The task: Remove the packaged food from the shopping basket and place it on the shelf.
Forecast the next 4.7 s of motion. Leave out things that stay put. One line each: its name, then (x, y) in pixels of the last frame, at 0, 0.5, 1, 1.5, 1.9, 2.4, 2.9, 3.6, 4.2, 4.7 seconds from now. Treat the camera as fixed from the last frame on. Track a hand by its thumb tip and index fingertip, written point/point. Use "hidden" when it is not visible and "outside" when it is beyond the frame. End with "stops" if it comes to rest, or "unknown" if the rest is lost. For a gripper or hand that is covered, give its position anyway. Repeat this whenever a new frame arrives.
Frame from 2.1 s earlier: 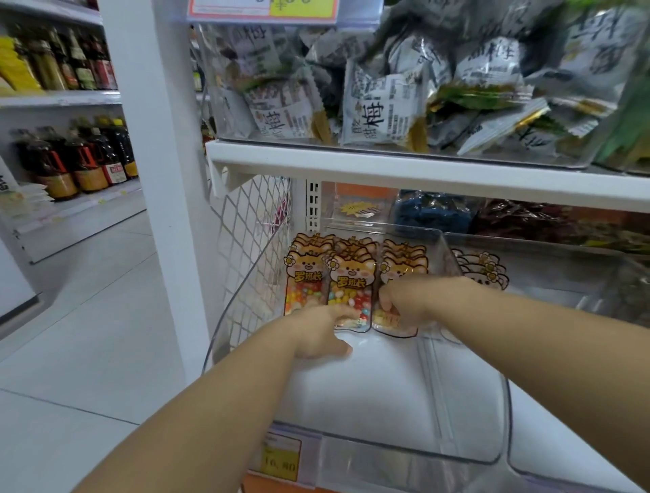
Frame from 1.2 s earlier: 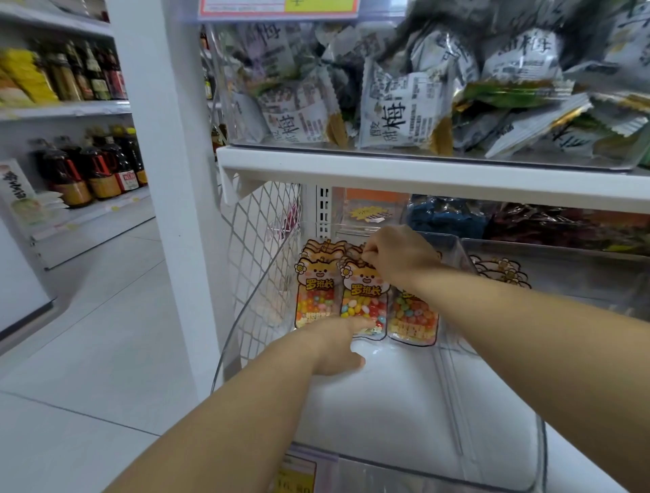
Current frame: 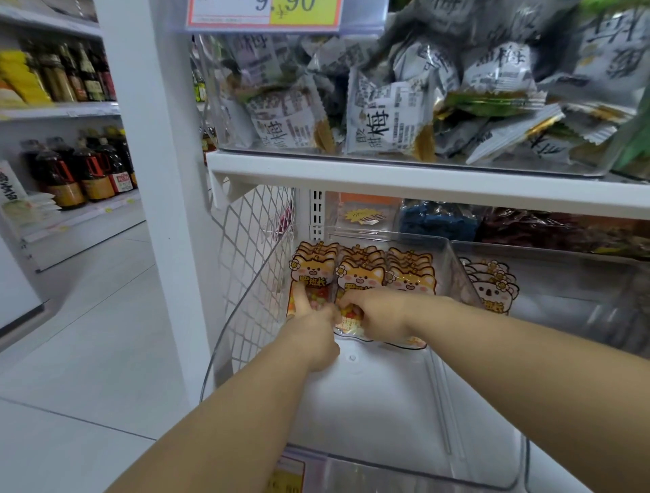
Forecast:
left hand: (329, 348)/(339, 329) (320, 357)/(337, 336) (332, 369)/(355, 331) (336, 357)/(344, 332) (349, 378)/(365, 326) (341, 365)/(361, 312) (422, 439)/(420, 354) outside outside outside
right hand: (369, 327)/(337, 312) (372, 331)/(336, 315) (396, 337)/(400, 339) (391, 326)/(397, 328) (385, 316)/(387, 312) (386, 316)/(394, 320) (483, 426)/(457, 401) outside outside outside

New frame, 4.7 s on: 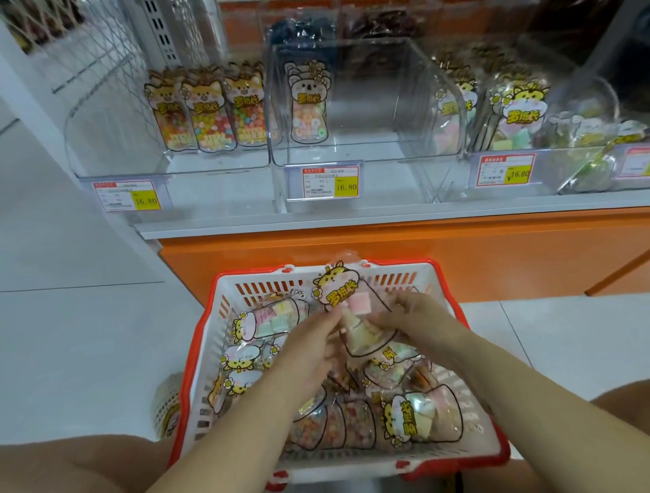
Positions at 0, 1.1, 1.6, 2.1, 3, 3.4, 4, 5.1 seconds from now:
pastel marshmallow pouches: (353, 310) (342, 335) (309, 336) (311, 331) (374, 206) (501, 73) (511, 102) (526, 113)
green and yellow marshmallow pouch: (415, 306) (415, 306) (415, 306) (390, 302) (422, 211) (544, 99) (520, 125) (542, 134)
left hand: (347, 310)/(355, 321) (343, 324)/(326, 325) (306, 321)/(279, 322) (315, 319)/(288, 312) (384, 193)/(376, 186) (546, 81)/(497, 44) (502, 147)/(459, 91) (484, 160)/(493, 152)
right hand: (366, 322)/(373, 318) (353, 300)/(362, 323) (420, 367)/(386, 332) (407, 300)/(404, 310) (407, 221)/(464, 145) (531, 100)/(619, 22) (515, 138)/(558, 86) (515, 137)/(554, 169)

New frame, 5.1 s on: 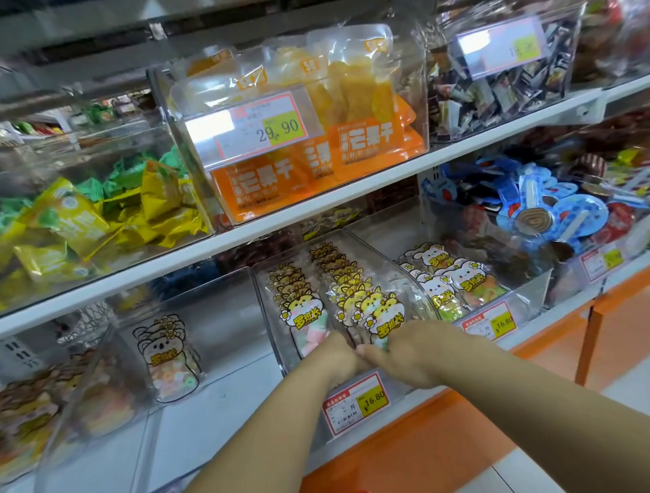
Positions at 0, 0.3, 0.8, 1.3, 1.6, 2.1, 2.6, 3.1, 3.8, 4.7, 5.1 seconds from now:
pastel marshmallow pouches: (362, 313) (361, 315) (361, 318) (363, 328) stops
left hand: (358, 356)/(356, 353) (372, 357)/(361, 365) (362, 357)/(350, 362) outside outside outside outside outside outside outside outside
right hand: (357, 349)/(410, 367) (371, 343)/(397, 359) (379, 340)/(407, 357) outside outside outside outside outside outside outside outside

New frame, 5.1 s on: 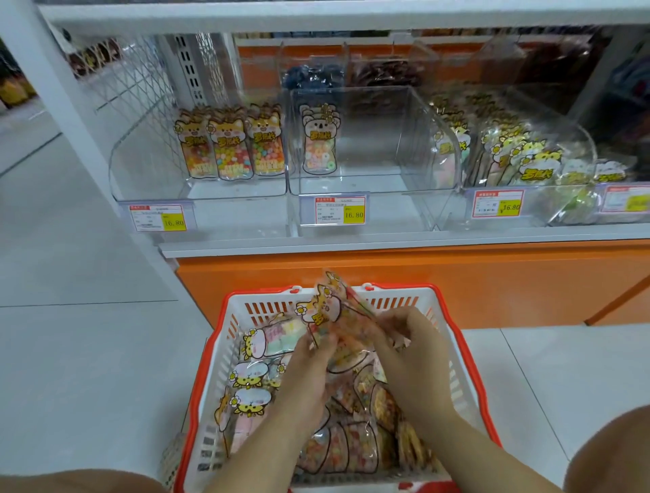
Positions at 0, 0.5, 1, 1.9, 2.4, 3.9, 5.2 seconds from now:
fox-topped colorful candy pouch: (323, 327) (319, 328) (324, 297) (181, 128) (187, 148) (200, 154) (194, 152)
fox-topped colorful candy pouch: (350, 313) (325, 331) (328, 299) (180, 128) (186, 156) (199, 161) (195, 157)
left hand: (339, 331)/(335, 327) (331, 328)/(346, 329) (329, 292)/(314, 272) (178, 147)/(130, 88) (188, 179)/(198, 177) (216, 210)/(224, 182) (258, 239)/(270, 222)
right hand: (368, 327)/(375, 330) (326, 379)/(326, 366) (341, 305)/(338, 291) (196, 159)/(186, 121) (197, 179)/(194, 153) (239, 166)/(235, 159) (286, 235)/(267, 220)

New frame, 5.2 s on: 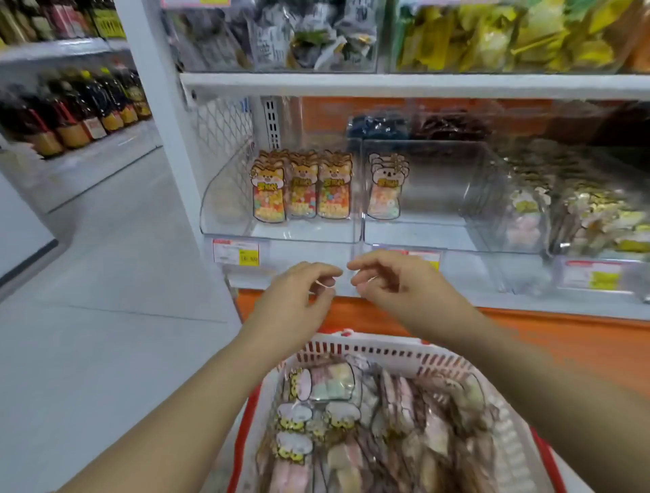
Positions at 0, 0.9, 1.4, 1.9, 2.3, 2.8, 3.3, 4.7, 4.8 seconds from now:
bunch of fox-topped candy pouches: hidden outside outside (432, 426) (399, 370) (402, 376) (397, 369) (334, 198) (334, 207)
left hand: (330, 286)/(343, 269) (300, 484)/(337, 426) (319, 477)/(336, 428) (375, 433)/(369, 430) (417, 388)/(418, 386) (400, 369)/(402, 361) (420, 376)/(399, 353) (329, 219)/(324, 205) (335, 225)/(324, 214)
right hand: (362, 287)/(347, 271) outside/(399, 478) outside (456, 423)/(472, 428) (412, 436)/(413, 434) (420, 399)/(419, 377) (401, 374)/(395, 374) (354, 197)/(352, 172) (356, 197)/(351, 172)

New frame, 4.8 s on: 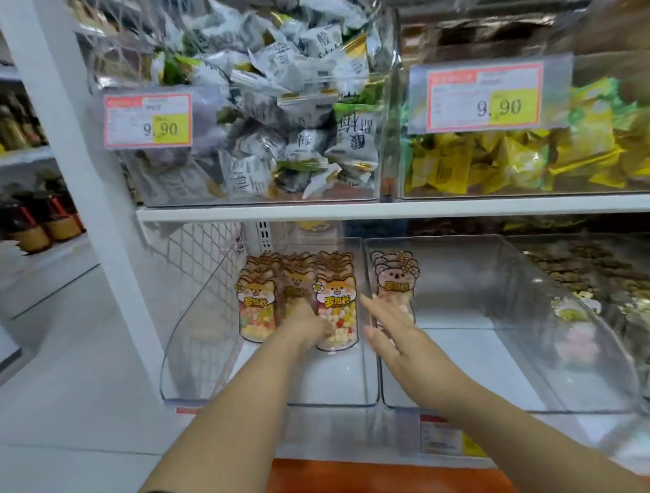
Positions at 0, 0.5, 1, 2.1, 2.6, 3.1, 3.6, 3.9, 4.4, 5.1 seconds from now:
left hand: (339, 335)/(324, 318) (326, 337)/(305, 307) (348, 331)/(300, 296) (347, 380)/(352, 341) outside outside outside outside outside outside
right hand: (366, 328)/(356, 292) (365, 328)/(355, 292) (364, 328)/(355, 292) (387, 403)/(375, 356) outside outside outside outside outside outside

